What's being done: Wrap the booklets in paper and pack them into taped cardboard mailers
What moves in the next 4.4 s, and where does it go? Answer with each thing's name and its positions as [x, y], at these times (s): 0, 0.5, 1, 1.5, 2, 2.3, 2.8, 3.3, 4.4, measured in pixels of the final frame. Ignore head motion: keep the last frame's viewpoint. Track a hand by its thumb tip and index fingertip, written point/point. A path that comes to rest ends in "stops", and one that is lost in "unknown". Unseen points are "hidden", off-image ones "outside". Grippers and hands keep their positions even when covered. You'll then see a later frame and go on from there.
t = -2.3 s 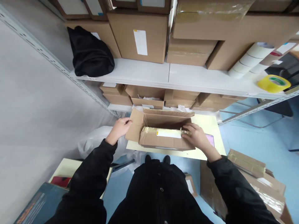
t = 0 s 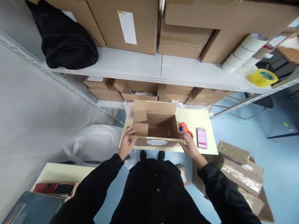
brown cardboard box: [156, 126] [159, 128] [160, 129] [160, 131] [160, 129] [160, 130] [161, 130] [162, 132] [146, 134]
orange and blue tape dispenser: [185, 131] [185, 131] [185, 131] [185, 131] [185, 131] [185, 131] [200, 124] [194, 124] [86, 126]
left hand: [136, 136]/[136, 131] [142, 136]/[137, 125] [141, 132]/[140, 126] [141, 132]/[141, 124] [139, 129]/[138, 119] [140, 131]/[139, 124] [150, 149]/[149, 126] [152, 147]/[150, 127] [140, 122]/[141, 126]
right hand: [179, 140]/[178, 140] [179, 141]/[180, 138] [177, 124]/[182, 109] [181, 125]/[176, 122] [178, 133]/[176, 125] [173, 131]/[176, 120] [188, 133]/[189, 131] [187, 133]/[189, 134] [155, 120]/[163, 126]

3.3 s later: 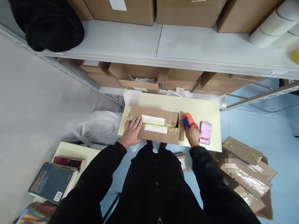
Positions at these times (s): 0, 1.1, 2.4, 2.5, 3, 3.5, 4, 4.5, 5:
brown cardboard box: [155, 125] [132, 128] [132, 128] [132, 128] [132, 128] [132, 128] [140, 126] [137, 128] [156, 127]
orange and blue tape dispenser: [189, 121] outside [29, 126] [19, 126] [91, 120] [89, 118] [84, 122] [20, 140] hidden
left hand: [145, 139]/[143, 119] [129, 114]/[131, 117] [132, 117]/[128, 121] [131, 117]/[128, 122] [120, 117]/[119, 121] [132, 120]/[134, 123] [134, 122]/[131, 117] [146, 139]/[138, 115] [144, 137]/[137, 115]
right hand: [187, 127]/[190, 128] [145, 113]/[156, 119] [145, 111]/[155, 118] [144, 112]/[154, 118] [159, 113]/[170, 118] [158, 115]/[168, 120] [158, 116]/[168, 121] [157, 115]/[165, 121] [180, 115]/[189, 122]

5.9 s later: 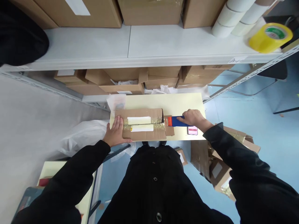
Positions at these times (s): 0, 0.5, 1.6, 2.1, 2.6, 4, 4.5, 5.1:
brown cardboard box: [141, 125] [143, 124] [138, 121] [139, 121] [136, 124] [142, 120] [129, 127] [131, 128]
orange and blue tape dispenser: [178, 121] [176, 122] [181, 111] [177, 111] [175, 111] [156, 112] stops
left hand: [132, 139]/[122, 119] [145, 135]/[134, 115] [164, 141]/[168, 125] [136, 125]/[131, 111] [119, 143]/[116, 127] unknown
right hand: [176, 118]/[185, 118] [172, 117]/[179, 117] [185, 112]/[193, 116] [181, 119]/[181, 117] [177, 125]/[176, 116] [166, 137]/[170, 125] [179, 124]/[180, 122] [174, 116]/[174, 112]

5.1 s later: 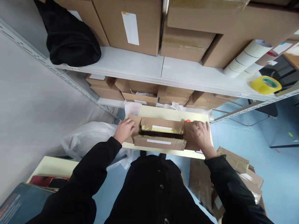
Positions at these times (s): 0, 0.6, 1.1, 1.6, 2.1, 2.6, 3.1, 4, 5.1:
brown cardboard box: [161, 133] [160, 140] [161, 135] [162, 125] [161, 127] [162, 128] [163, 127] [161, 122] [165, 121]
white paper-wrapped packet: [133, 109] [133, 109] [133, 109] [133, 109] [133, 109] [132, 107] [118, 104] [162, 123] [162, 123]
left hand: [135, 128]/[135, 125] [140, 152]/[135, 133] [144, 154]/[138, 128] [147, 138]/[139, 117] [133, 122]/[134, 119] [132, 114]/[131, 115] [120, 110]/[117, 110] unknown
right hand: [190, 130]/[190, 126] [180, 152]/[177, 137] [177, 137]/[176, 116] [178, 123]/[178, 110] [180, 121]/[179, 110] [180, 122]/[179, 110] [180, 121]/[179, 110] [181, 121]/[180, 112] [191, 144]/[190, 131]

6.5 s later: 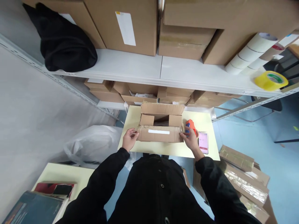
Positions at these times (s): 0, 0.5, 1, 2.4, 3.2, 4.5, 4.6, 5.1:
brown cardboard box: [161, 125] [161, 125] [160, 128] [161, 128] [160, 131] stops
orange and blue tape dispenser: [192, 128] [192, 128] [192, 128] [192, 126] [142, 128] [158, 127] stops
left hand: [138, 133]/[134, 130] [141, 132]/[133, 124] [140, 132]/[133, 127] [142, 144]/[144, 123] [146, 147]/[144, 127] [131, 126]/[128, 130] [132, 127]/[130, 130] [139, 130]/[139, 131]
right hand: [181, 133]/[183, 127] [179, 115]/[185, 103] [176, 132]/[174, 127] [188, 131]/[189, 133] [160, 120]/[167, 125] [170, 121]/[176, 125] [169, 121]/[176, 126] [168, 122]/[174, 126]

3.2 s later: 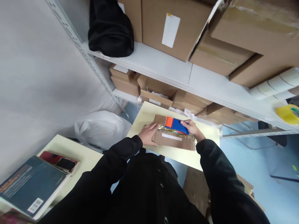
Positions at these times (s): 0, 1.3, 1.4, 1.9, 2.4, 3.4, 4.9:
brown cardboard box: [173, 133] [172, 133] [172, 133] [172, 133] [172, 132] [179, 132] [189, 132]
orange and blue tape dispenser: [177, 125] [185, 128] [185, 128] [183, 128] [184, 128] [198, 132] [207, 139]
left hand: [157, 144]/[159, 125] [149, 121]/[144, 124] [149, 122]/[145, 125] [152, 126]/[151, 128] [149, 127]/[145, 124] [164, 143]/[161, 123] [181, 150]/[184, 130]
right hand: [180, 122]/[184, 128] [188, 126]/[191, 131] [187, 126]/[191, 132] [185, 127]/[189, 132] [185, 126]/[189, 132] [194, 129]/[198, 133] [199, 135]/[204, 135]

